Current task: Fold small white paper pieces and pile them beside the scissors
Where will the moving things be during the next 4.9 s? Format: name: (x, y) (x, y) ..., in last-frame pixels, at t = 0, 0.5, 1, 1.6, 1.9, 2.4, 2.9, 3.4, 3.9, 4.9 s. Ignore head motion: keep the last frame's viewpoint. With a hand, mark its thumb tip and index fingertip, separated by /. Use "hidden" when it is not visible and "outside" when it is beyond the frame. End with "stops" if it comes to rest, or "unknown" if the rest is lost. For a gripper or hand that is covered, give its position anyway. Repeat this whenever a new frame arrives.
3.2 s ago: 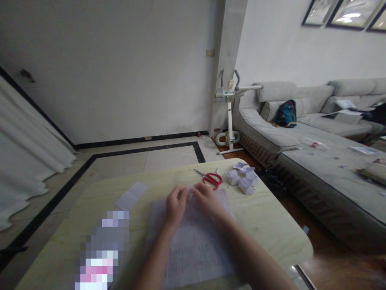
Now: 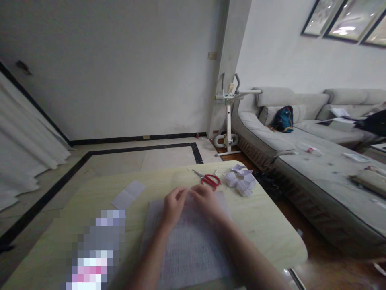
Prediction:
left hand: (187, 190)/(189, 191) (188, 192)/(188, 191) (188, 190)/(188, 191) (185, 188)/(185, 188) (181, 186)/(181, 186) (180, 185)/(180, 186) (187, 188)/(186, 192) (187, 188)/(187, 192) (187, 189)/(188, 194) (184, 184)/(185, 190)
right hand: (190, 191)/(189, 194) (191, 192)/(190, 194) (192, 190)/(191, 193) (192, 189)/(192, 191) (192, 190)/(191, 191) (194, 188)/(193, 191) (192, 189)/(191, 189) (190, 189)/(190, 193) (190, 191)/(189, 194) (120, 249)/(110, 255)

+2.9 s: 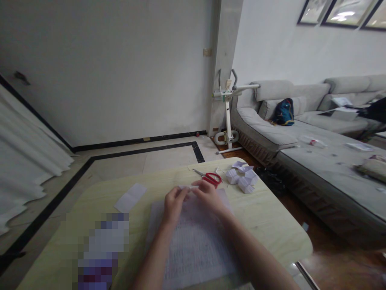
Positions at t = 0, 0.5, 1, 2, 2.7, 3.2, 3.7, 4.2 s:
right hand: (193, 189)/(193, 189) (191, 189)/(191, 192) (191, 190)/(191, 193) (125, 251)/(115, 257) unknown

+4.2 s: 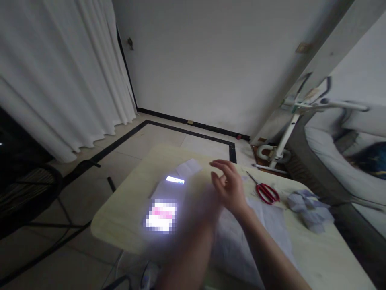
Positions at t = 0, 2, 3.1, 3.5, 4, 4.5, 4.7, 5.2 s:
small folded white paper: hidden (242, 189) (248, 186) stops
right hand: (215, 175)/(212, 166) (247, 188)/(243, 195) (251, 187)/(247, 188) (250, 189)/(245, 189) (248, 188)/(244, 189) (248, 189)/(244, 188) (247, 190)/(244, 188) (249, 193)/(244, 187)

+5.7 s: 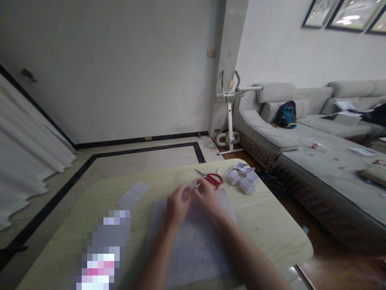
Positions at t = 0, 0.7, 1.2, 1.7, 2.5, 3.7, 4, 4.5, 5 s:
small folded white paper: (194, 185) (189, 187) (192, 185) (191, 185) (192, 185) (188, 183) (186, 183) (192, 188) (193, 188)
gray-white paper sheet: (110, 235) (110, 235) (113, 233) (114, 225) (114, 212) (110, 238) stops
right hand: (196, 191)/(193, 187) (192, 184)/(191, 180) (132, 217)/(135, 218) unknown

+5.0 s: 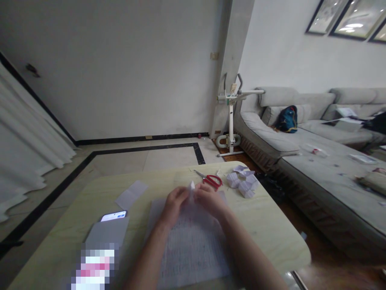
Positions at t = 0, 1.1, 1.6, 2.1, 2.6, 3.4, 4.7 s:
small folded white paper: (192, 188) (191, 192) (191, 187) (189, 188) (189, 188) (235, 176) hidden
left hand: (189, 191)/(191, 194) (188, 191)/(190, 196) (190, 193)/(189, 190) (188, 192)/(188, 189) (188, 190)/(189, 187) (188, 188)/(190, 191) (186, 186)/(190, 183)
right hand: (194, 191)/(196, 193) (195, 194)/(197, 196) (193, 193)/(195, 195) (191, 192)/(192, 195) (194, 190)/(194, 191) (235, 180)/(235, 182) (193, 196)/(194, 196)

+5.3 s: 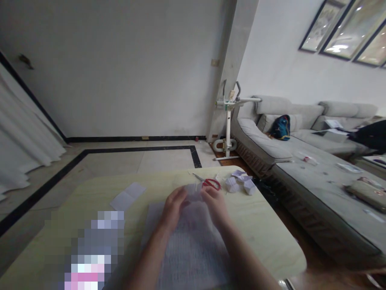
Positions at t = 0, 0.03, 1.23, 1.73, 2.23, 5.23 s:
small white paper piece: (194, 193) (194, 192) (193, 194) (196, 194) (216, 190) hidden
left hand: (187, 190)/(190, 186) (187, 190)/(190, 186) (191, 192)/(194, 187) (195, 195)/(197, 188) (188, 191)/(187, 185) unknown
right hand: (201, 191)/(202, 195) (201, 191)/(202, 195) (198, 196)/(197, 193) (200, 196)/(197, 193) (220, 193)/(217, 193) (126, 197)/(141, 187)

